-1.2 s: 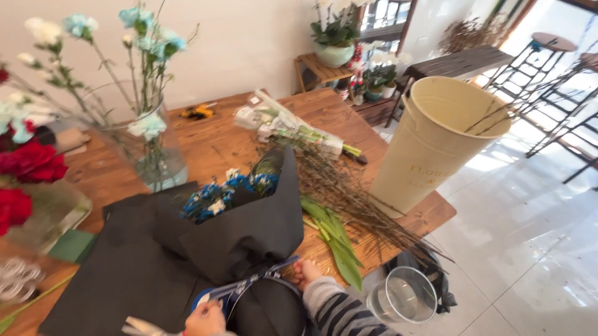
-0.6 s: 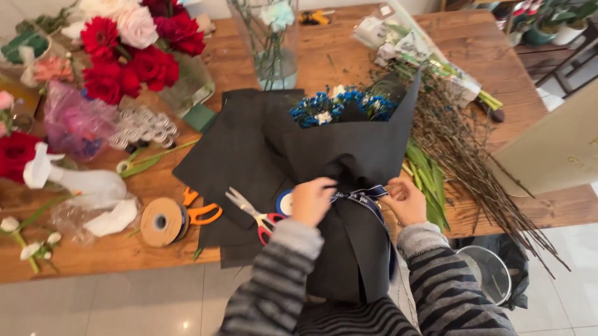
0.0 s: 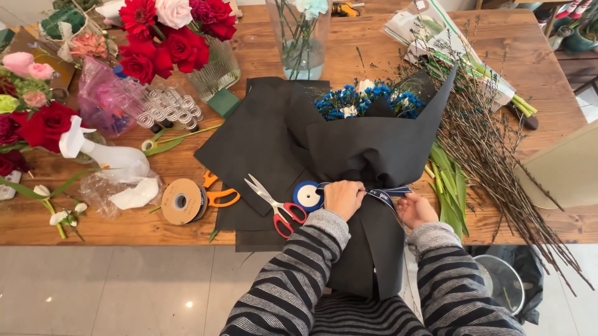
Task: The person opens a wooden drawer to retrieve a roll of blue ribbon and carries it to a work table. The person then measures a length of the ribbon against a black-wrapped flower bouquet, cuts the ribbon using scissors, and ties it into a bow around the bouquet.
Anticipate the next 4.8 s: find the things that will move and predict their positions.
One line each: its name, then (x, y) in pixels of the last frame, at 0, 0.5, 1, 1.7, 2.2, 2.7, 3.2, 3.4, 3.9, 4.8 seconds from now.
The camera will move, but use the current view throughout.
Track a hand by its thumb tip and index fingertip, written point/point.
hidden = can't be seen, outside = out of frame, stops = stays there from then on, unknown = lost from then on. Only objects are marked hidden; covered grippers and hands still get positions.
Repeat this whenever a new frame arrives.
navy ribbon with white lettering: (381, 194) (366, 196) (356, 202) (354, 200) (362, 194) (350, 203) stops
red-handled scissors: (277, 206) (277, 206) (277, 206) (277, 206) (279, 211) (361, 276) (375, 327) (366, 316) (364, 319) (358, 319)
left hand: (362, 193)/(361, 194) (319, 211)/(323, 208) (328, 257)/(331, 261) (339, 279)/(339, 276) (342, 280)/(343, 271) (334, 285)/(335, 290) (336, 289)/(336, 294) (333, 289)/(333, 293) stops
right hand: (405, 194)/(403, 191) (418, 231)/(411, 232) (365, 295)/(353, 289) (344, 290)/(351, 290) (288, 227)/(294, 213) (360, 297)/(365, 319) (382, 335)/outside (368, 322)/outside (366, 328)/outside (359, 321)/outside

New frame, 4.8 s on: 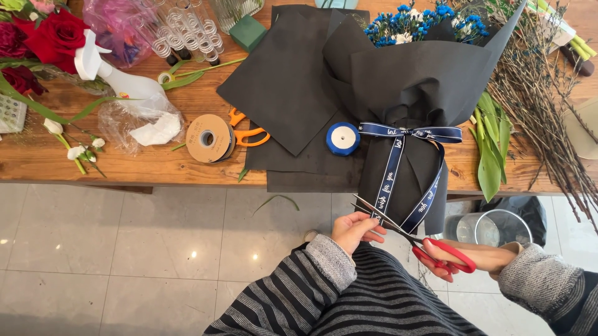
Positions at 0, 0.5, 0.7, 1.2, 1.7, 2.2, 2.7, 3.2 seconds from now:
navy ribbon with white lettering: (406, 134) (405, 134) (405, 133) (405, 134) (405, 134) (406, 135) (407, 134) (416, 126)
red-handled scissors: (414, 241) (416, 242) (417, 243) (412, 242) (409, 240) (409, 241) (404, 236) (343, 204)
left hand: (378, 219)/(376, 224) (377, 220)/(376, 224) (378, 220)/(377, 224) (377, 220)/(375, 224) (376, 221)/(375, 225) (378, 223)/(375, 228) (378, 223)/(375, 227) (280, 192)/(285, 195)
right hand: (419, 242)/(440, 273) (421, 248)/(448, 271) (422, 246)/(450, 273) (417, 243)/(437, 271) (414, 241)/(437, 269) (413, 244)/(436, 267) (406, 240)/(432, 261) (342, 224)/(362, 230)

